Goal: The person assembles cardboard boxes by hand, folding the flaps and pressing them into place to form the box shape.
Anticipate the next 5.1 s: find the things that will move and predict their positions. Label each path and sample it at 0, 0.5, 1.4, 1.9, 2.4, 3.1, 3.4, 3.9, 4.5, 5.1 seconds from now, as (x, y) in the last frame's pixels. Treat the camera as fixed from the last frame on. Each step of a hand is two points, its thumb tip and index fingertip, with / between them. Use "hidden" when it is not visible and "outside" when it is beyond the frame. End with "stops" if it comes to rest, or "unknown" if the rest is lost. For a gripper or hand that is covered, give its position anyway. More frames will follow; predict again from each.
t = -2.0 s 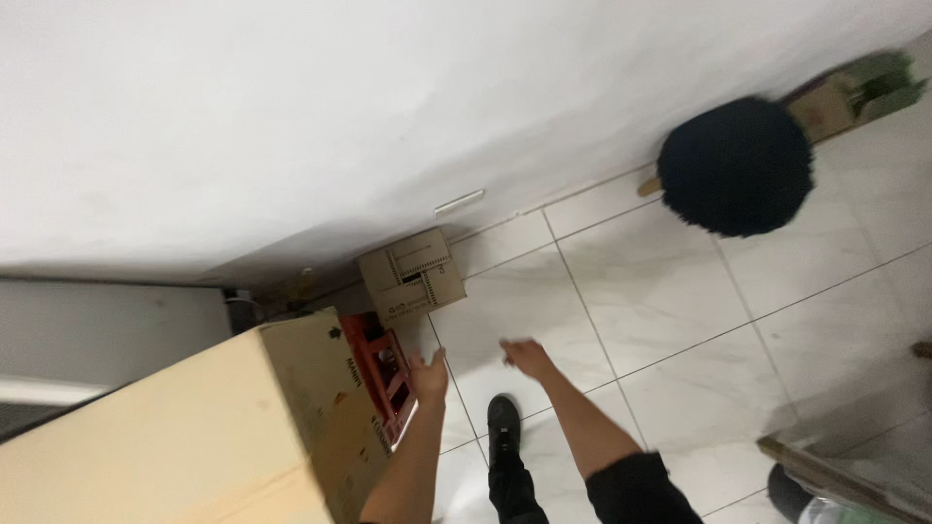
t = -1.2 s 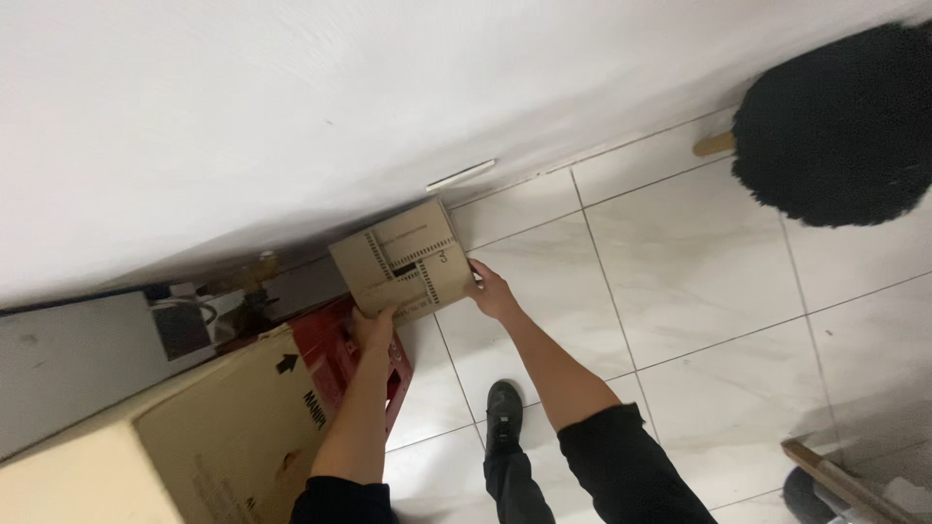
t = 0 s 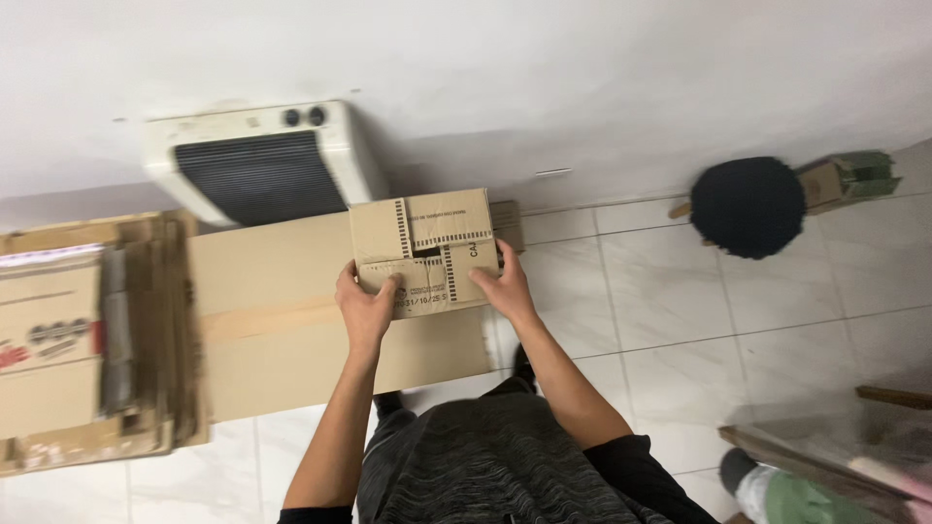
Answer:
cardboard box with blue triple print: (425, 253) (327, 295) (343, 291) (329, 305) (341, 282) (347, 277) (368, 286) (372, 271) (274, 275) (124, 317)
left hand: (397, 280)/(355, 261) (296, 308)/(247, 289) (265, 294)/(253, 271) (126, 288)/(190, 288) (279, 304)/(227, 271) (211, 310)/(222, 285) (243, 322)/(256, 288) (294, 350)/(244, 289) (105, 397)/(34, 392) outside
right hand: (467, 274)/(495, 241) (340, 324)/(378, 285) (349, 306)/(395, 270) (407, 288)/(384, 264) (313, 323)/(385, 266) (406, 280)/(421, 247) (436, 283)/(430, 263) (402, 321)/(423, 275) (336, 271)/(341, 244) (182, 303)/(178, 278)

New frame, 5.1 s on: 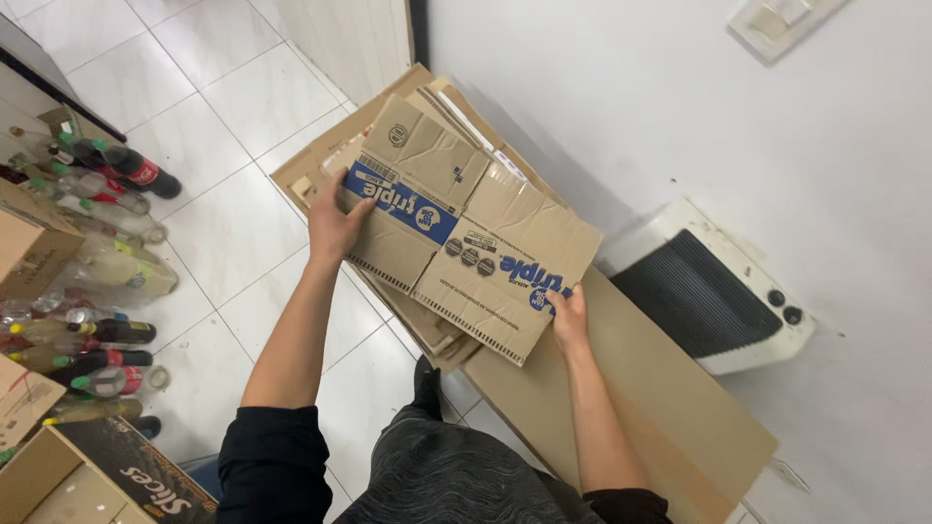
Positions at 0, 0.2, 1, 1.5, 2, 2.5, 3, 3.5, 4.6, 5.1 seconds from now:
cardboard box with blue triple print: (463, 229) (452, 216) (461, 226) (447, 214) (423, 179) stops
cardboard box with red triple print: (700, 452) (700, 452) (700, 452) (700, 452) (700, 452) (700, 452) (700, 452) (700, 452) outside outside
left hand: (373, 199)/(343, 165) (363, 162)/(340, 132) (384, 154)/(372, 134) (389, 147)/(366, 122) (515, 296)/(510, 283) (674, 476)/(668, 465) outside (648, 461)/(627, 437) outside/(722, 501) outside
right hand: (548, 291)/(560, 273) (516, 264)/(528, 253) (507, 259)/(545, 245) (532, 273)/(562, 274) (615, 432)/(613, 426) outside outside (670, 501)/(669, 497) outside outside

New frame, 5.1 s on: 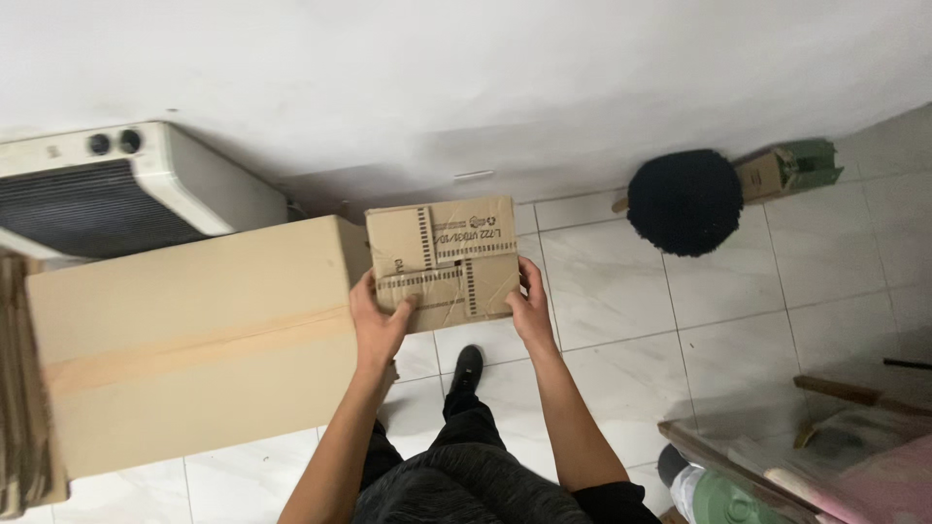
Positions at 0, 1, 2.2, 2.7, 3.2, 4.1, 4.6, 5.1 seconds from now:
cardboard box with red triple print: (444, 263) (202, 337) (215, 316) (214, 286) (214, 293) (253, 277) (267, 273) (278, 287)
left hand: (414, 301)/(375, 268) (149, 356)/(87, 327) (21, 326)/(109, 310) outside/(19, 299) (124, 327)/(35, 275) outside/(31, 278) (40, 314)/(20, 274) (69, 333)/(54, 317)
right hand: (508, 299)/(516, 254) (187, 381)/(245, 325) (185, 337)/(234, 317) (241, 310)/(246, 281) (116, 379)/(202, 300) (240, 366)/(297, 302) (290, 328)/(327, 298) (308, 322)/(331, 310)

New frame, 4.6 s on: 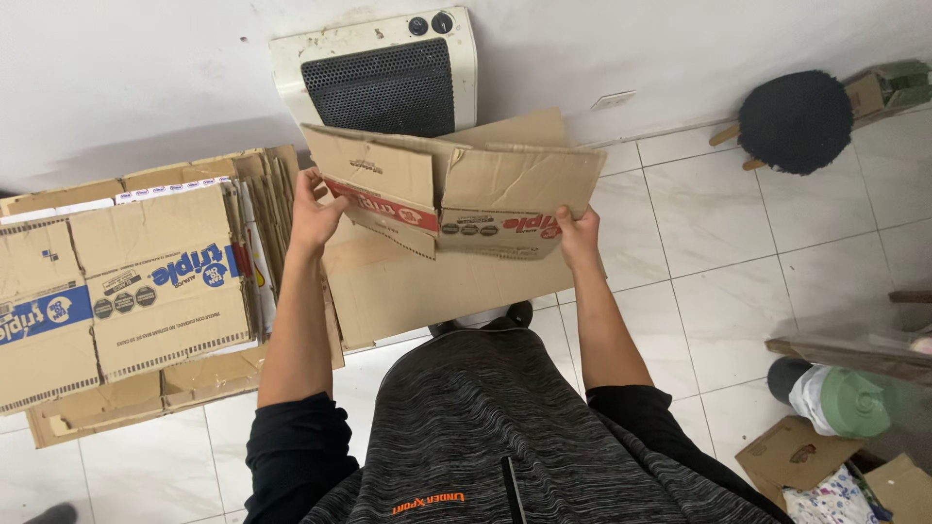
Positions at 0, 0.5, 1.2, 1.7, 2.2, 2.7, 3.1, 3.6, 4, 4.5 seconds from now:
cardboard box with red triple print: (451, 194) (459, 209) (405, 237) (201, 273) (150, 297) (149, 294) (126, 296) (149, 294) stops
left hand: (346, 199)/(326, 166) (367, 217)/(354, 203) (299, 264)/(280, 251) (50, 321)/outside (20, 333)/outside (22, 328)/outside outside (271, 316)/(270, 309) (467, 311)/(465, 312) (655, 293)/(650, 295)
right hand: (556, 204)/(561, 189) (565, 201)/(569, 197) (509, 223)/(517, 204) (315, 246)/(329, 207) (208, 276)/(235, 238) (219, 271)/(246, 237) (284, 269)/(311, 254) (533, 337)/(518, 343) (641, 365)/(621, 376) (700, 321)/(688, 329)

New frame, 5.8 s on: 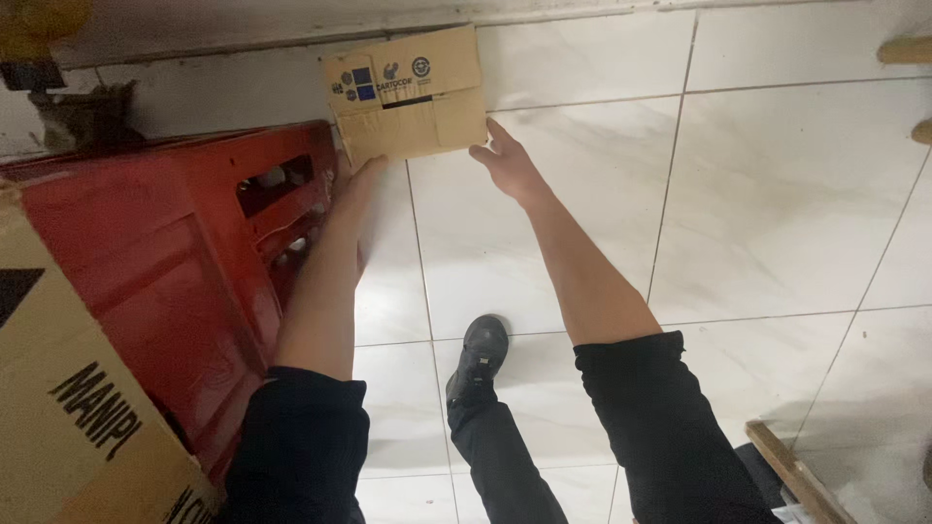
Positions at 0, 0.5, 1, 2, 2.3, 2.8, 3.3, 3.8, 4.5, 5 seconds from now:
small yellowish meta cardboard box: (406, 96) (456, 176) outside hidden hidden outside hidden hidden hidden outside
left hand: (390, 150)/(350, 143) (397, 223)/(369, 219) outside unknown
right hand: (465, 143)/(489, 115) (526, 228)/(546, 197) outside unknown

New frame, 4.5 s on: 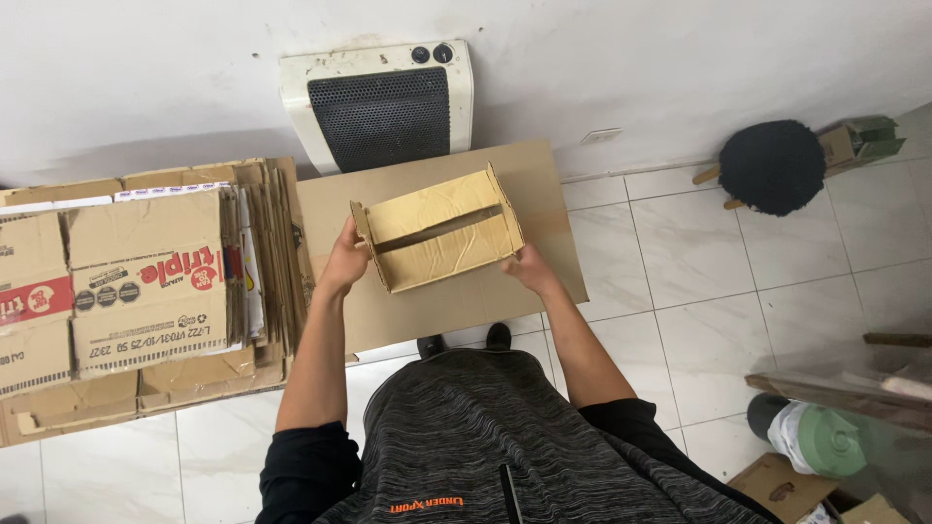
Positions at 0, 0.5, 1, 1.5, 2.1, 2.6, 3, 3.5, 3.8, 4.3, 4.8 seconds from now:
small yellowish meta cardboard box: (437, 230) (438, 225) (439, 240) (345, 254) (128, 302) (114, 304) (98, 306) (109, 280) (263, 243) (446, 234) (478, 222)
left hand: (372, 249)/(366, 196) (367, 261)/(350, 212) (373, 249)/(344, 235) (255, 277)/(205, 261) (20, 324)/outside (30, 317)/outside (5, 311)/outside outside (101, 241)/(89, 228) (357, 214)/(351, 203) (395, 200)/(397, 166)
right hand: (492, 261)/(495, 223) (505, 241)/(514, 221) (514, 229)/(524, 223) (449, 243)/(467, 198) (232, 283)/(248, 242) (183, 298)/(215, 254) (175, 296)/(225, 248) (218, 266)/(271, 230) (381, 247)/(412, 218) (502, 275)/(531, 241) (520, 261)/(557, 224)

